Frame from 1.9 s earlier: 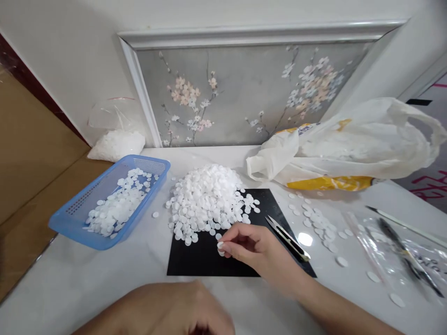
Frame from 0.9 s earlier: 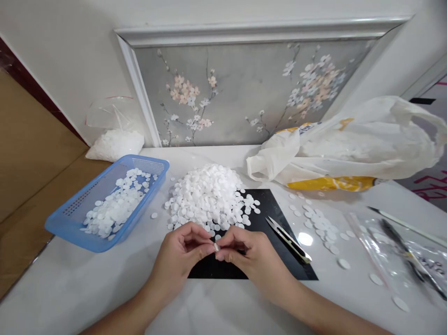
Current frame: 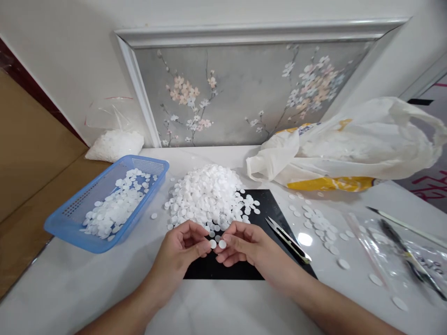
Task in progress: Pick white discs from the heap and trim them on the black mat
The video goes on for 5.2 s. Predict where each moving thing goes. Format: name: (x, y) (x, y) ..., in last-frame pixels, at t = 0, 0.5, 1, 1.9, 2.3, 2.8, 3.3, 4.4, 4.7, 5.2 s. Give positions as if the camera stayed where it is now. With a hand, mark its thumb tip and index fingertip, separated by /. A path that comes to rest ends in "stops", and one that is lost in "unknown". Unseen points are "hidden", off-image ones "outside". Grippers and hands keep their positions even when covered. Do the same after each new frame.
metal thread snips: (288, 240) (288, 240) (288, 240) (288, 240) (288, 240) (288, 240) (288, 240) (289, 238) (289, 222) (247, 234)
small white disc: (222, 244) (250, 209) hidden hidden hidden hidden hidden hidden hidden hidden
small white disc: (213, 244) (198, 249) hidden hidden hidden hidden hidden hidden hidden hidden
small white disc: hidden hidden hidden (219, 248) (219, 245) (221, 251) (220, 251) (219, 245) (218, 242) (217, 238)
left hand: (214, 240)/(207, 236) (200, 257)/(203, 248) (219, 251)/(226, 249) (225, 248)/(217, 235) (226, 247)/(222, 238) (224, 248)/(218, 234) (220, 240)/(215, 232) (225, 243)/(218, 240) (226, 230)/(225, 234) (222, 235)/(223, 230)
right hand: (223, 233)/(227, 244) (252, 208)/(258, 237) (245, 235)/(243, 245) (224, 247)/(222, 250) (227, 240)/(227, 248) (225, 249)/(212, 248) (222, 251)/(215, 249) (287, 236)/(294, 235) (273, 218)/(287, 220) (243, 222)/(254, 263)

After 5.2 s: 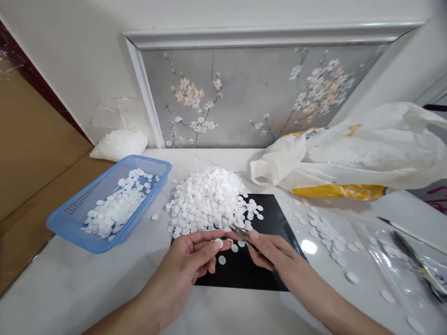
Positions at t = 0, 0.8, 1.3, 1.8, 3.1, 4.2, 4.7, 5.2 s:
metal thread snips: (250, 241) (232, 256) (231, 258) (230, 258) (274, 259) (269, 268) stops
small white disc: (219, 243) (221, 254) (221, 259) (221, 260) (218, 249) hidden hidden hidden
left hand: (224, 240)/(225, 235) (225, 250)/(225, 254) (225, 254)/(223, 260) (225, 254)/(224, 260) (217, 239)/(224, 245) (225, 260)/(224, 270) (215, 229)/(207, 244) (207, 218)/(195, 247)
right hand: (246, 228)/(257, 271) (242, 256)/(225, 241) (240, 260)/(225, 244) (240, 262)/(226, 244) (265, 260)/(272, 267) (245, 237)/(250, 240) (235, 240)/(232, 244) (254, 220)/(254, 228)

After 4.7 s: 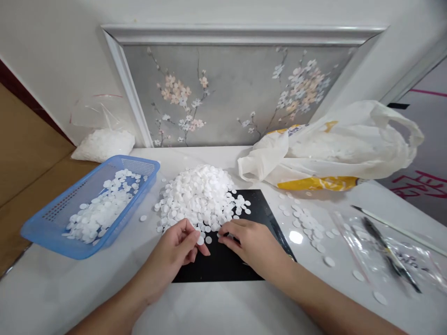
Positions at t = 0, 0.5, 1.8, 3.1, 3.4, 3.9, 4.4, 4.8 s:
small white disc: hidden hidden hidden (221, 254) (211, 249) (207, 241) (212, 244) (209, 241)
small white disc: hidden hidden hidden hidden (228, 227) (226, 232) (221, 243) (230, 234)
left hand: (203, 227)/(195, 243) (194, 218)/(183, 248) (193, 228)/(196, 233) (220, 245)/(211, 263) (213, 242)/(206, 256) (208, 242)/(206, 244) (216, 235)/(210, 250) (214, 237)/(208, 244)
right hand: (223, 237)/(221, 242) (240, 217)/(241, 224) (236, 233)/(243, 236) (218, 260)/(236, 283) (240, 255)/(245, 263) (229, 235)/(232, 236) (216, 247)/(227, 248) (222, 235)/(235, 236)

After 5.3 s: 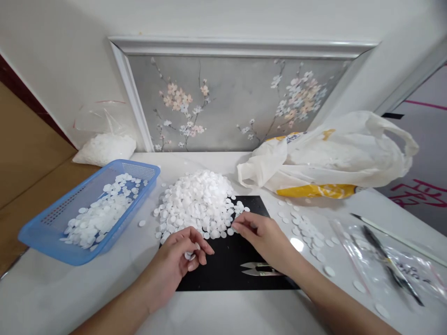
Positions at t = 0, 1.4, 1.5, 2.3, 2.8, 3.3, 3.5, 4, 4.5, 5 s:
small white disc: (230, 231) (214, 245) (213, 244) (204, 250) hidden hidden hidden hidden hidden hidden
small white disc: hidden hidden hidden hidden (235, 229) (220, 243) (216, 245) (220, 246) (216, 251) (219, 245)
left hand: (200, 244)/(203, 247) (215, 242)/(220, 258) (216, 242)/(220, 258) (206, 248)/(202, 258) (197, 250)/(183, 256) (216, 240)/(213, 247) (218, 242)/(209, 250) (212, 242)/(214, 239) (218, 243)/(212, 256) (214, 248)/(203, 254)
right hand: (233, 223)/(236, 233) (215, 247)/(208, 257) (215, 248)/(207, 255) (239, 218)/(242, 236) (239, 230)/(232, 230) (220, 238)/(223, 253) (215, 241)/(216, 256) (221, 245)/(225, 251) (223, 245)/(216, 253) (223, 244)/(235, 258)

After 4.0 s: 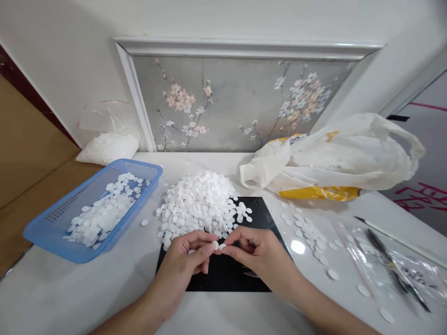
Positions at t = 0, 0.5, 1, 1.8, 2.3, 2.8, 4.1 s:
small white disc: hidden hidden hidden hidden hidden (222, 233) (211, 240)
left hand: (215, 242)/(216, 240) (220, 244)/(214, 257) (216, 248)/(206, 254) (230, 273)/(228, 278) (206, 253)/(205, 247) (210, 231)/(212, 231) (213, 231)/(215, 238)
right hand: (224, 246)/(227, 251) (226, 245)/(218, 254) (226, 245)/(238, 259) (232, 232)/(232, 234) (237, 226)/(231, 225) (224, 233)/(225, 235) (217, 241)/(218, 245)

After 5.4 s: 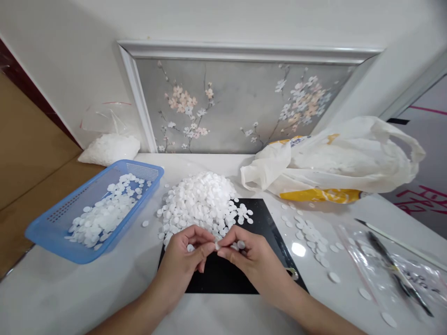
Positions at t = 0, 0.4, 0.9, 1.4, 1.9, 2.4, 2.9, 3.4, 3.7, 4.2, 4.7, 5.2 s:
metal thread snips: (291, 273) (291, 273) (291, 273) (291, 273) (291, 273) (291, 273) (302, 290) (349, 294) stops
left hand: (218, 241)/(213, 242) (216, 243)/(217, 235) (205, 233)/(202, 240) unknown
right hand: (218, 246)/(225, 254) (229, 235)/(236, 238) (229, 229)/(233, 240) (180, 280)/(164, 289) (246, 244)/(246, 250) (235, 282)/(226, 247) (231, 286)/(224, 242) (226, 288)/(221, 241) (250, 267)/(248, 230) (261, 250)/(262, 218) (211, 234)/(201, 218) (238, 248)/(238, 245)

